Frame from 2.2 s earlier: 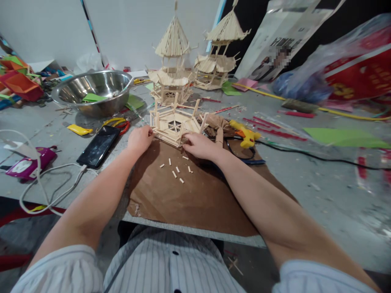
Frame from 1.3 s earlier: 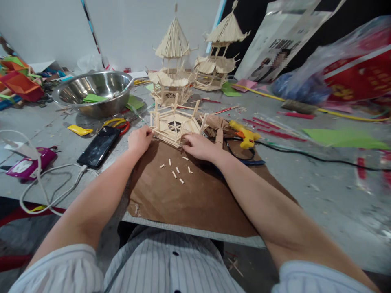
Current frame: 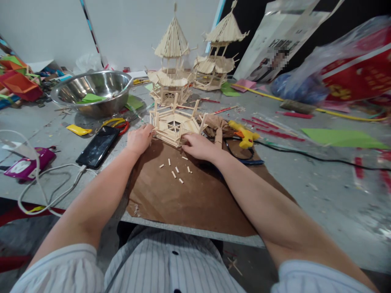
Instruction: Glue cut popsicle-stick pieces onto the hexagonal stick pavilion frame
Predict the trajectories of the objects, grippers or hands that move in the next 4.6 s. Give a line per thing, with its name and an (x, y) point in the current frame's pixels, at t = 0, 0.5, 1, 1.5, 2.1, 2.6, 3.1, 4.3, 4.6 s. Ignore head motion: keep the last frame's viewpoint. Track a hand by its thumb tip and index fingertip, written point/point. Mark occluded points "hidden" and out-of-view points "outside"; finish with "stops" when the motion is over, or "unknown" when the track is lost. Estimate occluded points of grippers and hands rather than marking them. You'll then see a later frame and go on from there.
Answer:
yellow hot glue gun: (245, 134) (245, 134) (245, 134) (245, 134) (245, 134) (248, 127) (264, 103) (171, 126) (170, 127)
right hand: (184, 145)/(182, 145) (183, 145)/(182, 145) (184, 145)/(182, 145) (183, 146)/(181, 144) (244, 122)/(258, 124) (242, 130)/(249, 128) (246, 118)/(250, 113) (169, 139)/(170, 134) (169, 140)/(170, 134)

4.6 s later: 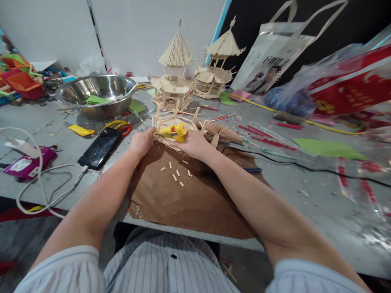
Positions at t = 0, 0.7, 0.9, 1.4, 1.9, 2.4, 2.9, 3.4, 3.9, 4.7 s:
yellow hot glue gun: (173, 131) (174, 131) (173, 131) (174, 133) (189, 126) (188, 129) (175, 133) (173, 134) (172, 135) (200, 119)
right hand: (171, 144)/(172, 138) (170, 144)/(173, 138) (170, 144)/(174, 137) (170, 144)/(176, 138) (181, 138)/(185, 138) (181, 142)/(183, 136) (172, 146)/(173, 139) (170, 145)/(173, 137) (169, 145)/(173, 138) (188, 133)/(192, 128)

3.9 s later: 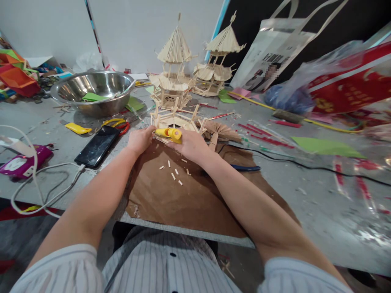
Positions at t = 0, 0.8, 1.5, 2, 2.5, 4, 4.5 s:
yellow hot glue gun: (170, 133) (197, 117) (202, 113) (202, 113) (210, 109) (201, 116) (232, 95)
left hand: (152, 135)/(153, 130) (153, 134)/(153, 129) (155, 134)/(154, 129) (154, 135)/(153, 129) (154, 134)/(153, 129) (151, 138)/(152, 127) (168, 155)/(169, 156)
right hand: (168, 143)/(171, 137) (186, 131)/(190, 126) (191, 129)/(195, 124) (191, 129)/(196, 125) (195, 123)/(200, 123) (187, 126)/(190, 126) (217, 107)/(217, 109)

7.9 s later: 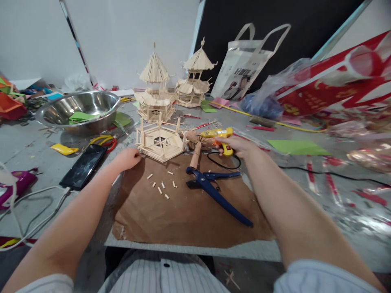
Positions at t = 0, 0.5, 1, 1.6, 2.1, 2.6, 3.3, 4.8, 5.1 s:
yellow hot glue gun: (219, 136) (211, 141) (212, 144) (212, 145) stops
left hand: (139, 158)/(138, 160) (137, 163)/(137, 165) (141, 169)/(135, 173) (146, 175)/(143, 177) (121, 148)/(121, 147) (120, 147)/(114, 141) (123, 144)/(120, 140) (95, 144)/(93, 139) (102, 142)/(96, 141)
right hand: (213, 140)/(215, 142) (206, 141)/(214, 155) (209, 142)/(217, 151) (208, 149)/(218, 156) (209, 149)/(219, 155) (208, 151)/(217, 159) (207, 153)/(216, 161) stops

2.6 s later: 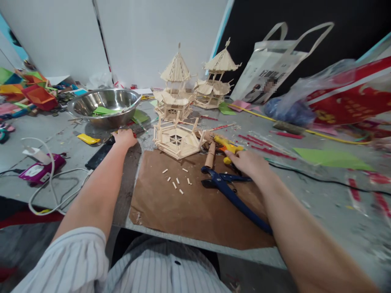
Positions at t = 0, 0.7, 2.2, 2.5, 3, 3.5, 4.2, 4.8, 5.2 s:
short cut popsicle-stick piece: hidden hidden (114, 130) (118, 132) (124, 132) (192, 160) (188, 167) stops
left hand: (136, 140)/(131, 134) (140, 137)/(137, 134) (114, 135)/(112, 131) (120, 134)/(114, 133) (121, 135)/(117, 134) (189, 162)/(186, 165) (188, 169)/(189, 175) (152, 144)/(146, 146) (135, 135)/(131, 130)
right hand: (226, 151)/(234, 161) (224, 153)/(233, 162) (223, 153)/(232, 162) (223, 154)/(232, 163) (227, 152)/(236, 160) (196, 155)/(198, 168) (191, 166)/(192, 172) (202, 169)/(201, 170) (206, 178)/(210, 180)

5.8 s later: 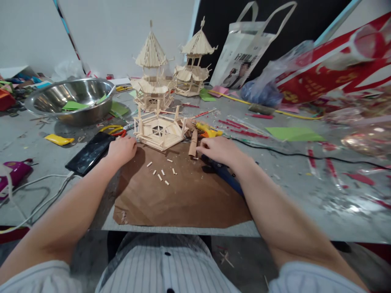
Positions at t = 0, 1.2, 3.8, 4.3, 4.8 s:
left hand: (136, 144)/(134, 146) (147, 148)/(143, 146) (147, 154)/(146, 156) stops
right hand: (198, 149)/(202, 152) (192, 138)/(189, 135) unknown

